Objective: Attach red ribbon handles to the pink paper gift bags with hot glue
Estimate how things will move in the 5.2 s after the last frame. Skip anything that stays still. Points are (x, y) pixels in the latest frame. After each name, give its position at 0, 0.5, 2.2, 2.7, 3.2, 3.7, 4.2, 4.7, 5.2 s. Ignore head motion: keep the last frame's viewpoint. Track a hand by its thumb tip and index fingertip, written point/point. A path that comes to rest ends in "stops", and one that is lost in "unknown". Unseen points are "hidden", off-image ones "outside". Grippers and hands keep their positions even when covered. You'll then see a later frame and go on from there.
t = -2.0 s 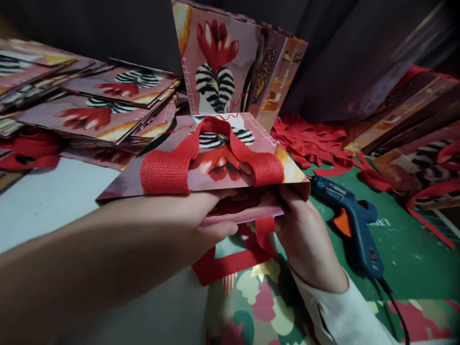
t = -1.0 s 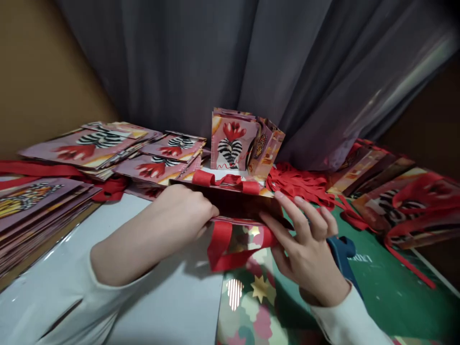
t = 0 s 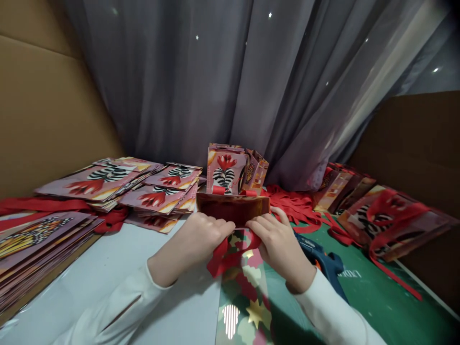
pink paper gift bag with red handles: (233, 209) (232, 225) (218, 226) (228, 228) (239, 230) (238, 232) (239, 224) (240, 221) (243, 221)
left hand: (224, 229)/(229, 231) (210, 246)/(218, 250) (276, 302)/(276, 260) outside/(304, 296) (206, 262)/(217, 255) (207, 266)/(217, 259) (207, 251)/(211, 252) (189, 245)/(190, 252) (187, 243)/(193, 244)
right hand: (255, 231)/(244, 228) (255, 246)/(245, 243) unknown

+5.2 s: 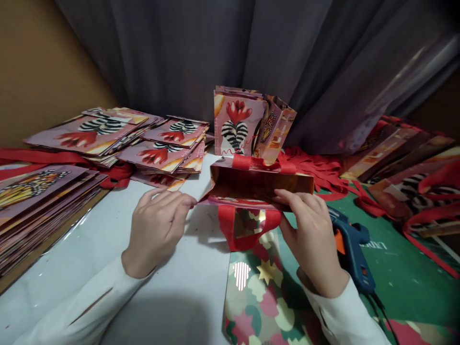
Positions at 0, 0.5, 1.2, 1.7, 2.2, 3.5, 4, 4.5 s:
pink paper gift bag with red handles: (257, 184) (257, 182) (273, 171) (275, 168) (261, 194) (238, 201) (238, 201) (242, 201)
left hand: (188, 206)/(197, 206) (214, 204)/(225, 200) (240, 117)/(250, 161) (256, 115)/(263, 150) (226, 208)/(229, 211) unknown
right hand: (283, 211)/(273, 192) (276, 212)/(266, 202) (322, 112)/(305, 149) (321, 106)/(309, 131) (332, 344)/(284, 295) (274, 244)/(257, 235) (255, 238)/(244, 219) (268, 231)/(258, 217)

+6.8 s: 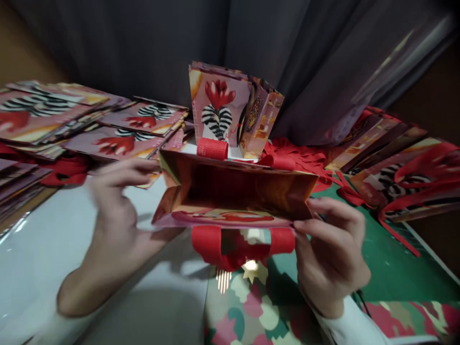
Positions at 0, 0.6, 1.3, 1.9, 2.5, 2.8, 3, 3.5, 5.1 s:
pink paper gift bag with red handles: (236, 190) (198, 244) (190, 274) (219, 237) (216, 191) (213, 208) (223, 199) (136, 230) outside
pink paper gift bag without handles: (218, 108) (218, 108) (218, 108) (218, 108) (218, 108) (218, 108) (218, 108) (218, 108) (207, 118)
left hand: (181, 209)/(165, 181) (159, 197)/(162, 176) (174, 193)/(160, 159) (140, 213)/(166, 183) (182, 197)/(192, 179) (190, 208)/(197, 181) (185, 205)/(182, 176) outside (13, 308)/(64, 260)
right hand: (294, 227)/(298, 227) (287, 190)/(280, 190) (241, 196)/(233, 198) (292, 171)/(278, 165) (245, 207)/(243, 210) (243, 212)/(246, 214) (245, 215)/(253, 211) (205, 227)/(221, 210) (224, 102)/(220, 97)

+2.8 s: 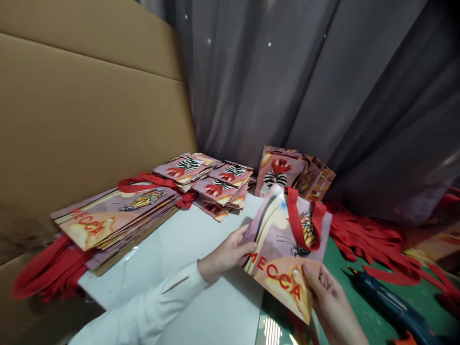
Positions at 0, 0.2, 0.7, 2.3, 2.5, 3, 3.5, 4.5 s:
pink paper gift bag with red handles: (286, 249) (296, 244) (270, 243) (148, 191) stops
pink paper gift bag without handles: (279, 174) (279, 174) (279, 174) (272, 180) (269, 192) (264, 216) (262, 211) (270, 203)
red ribbon strip: hidden hidden hidden hidden hidden hidden (337, 191) (295, 304)
left hand: (264, 245)/(264, 226) (260, 242)/(257, 220) outside (193, 266)/(211, 251) (246, 260)/(259, 242) (244, 252)/(257, 243) (250, 236)/(254, 235) (275, 234)/(270, 231)
right hand: (302, 264)/(302, 270) (304, 266)/(308, 268) (278, 261)/(282, 256) (287, 173)/(284, 169) (276, 209)/(273, 208) (331, 220)/(333, 219) (347, 182)/(346, 188) (284, 280)/(288, 270)

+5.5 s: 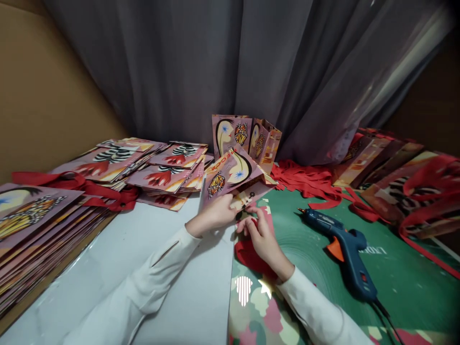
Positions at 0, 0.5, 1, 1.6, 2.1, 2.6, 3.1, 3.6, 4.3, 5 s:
pink paper gift bag without handles: (234, 178) (240, 182) (241, 182) (242, 183) (241, 183) (242, 183) (242, 183) (242, 181) stops
red ribbon strip: (249, 255) (251, 258) (251, 258) (251, 260) (249, 261) (253, 263) (255, 264) (255, 259) stops
right hand: (244, 220)/(245, 214) (241, 219)/(237, 234) (242, 219)/(238, 233) (242, 219)/(236, 238) (246, 221)/(237, 237) (245, 223)/(239, 240) (247, 223)/(240, 243) (246, 222)/(244, 231) (250, 218)/(251, 222) (251, 220)/(253, 218)

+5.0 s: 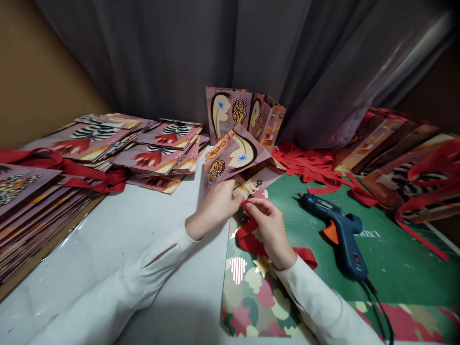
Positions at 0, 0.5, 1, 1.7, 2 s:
left hand: (242, 195)/(241, 188) (242, 195)/(246, 187) (241, 198)/(244, 192) (237, 203)/(236, 206) (236, 201)/(236, 203)
right hand: (246, 203)/(249, 202) (246, 202)/(249, 203) (247, 202)/(260, 197) (239, 206)/(245, 205) (241, 205)/(242, 209)

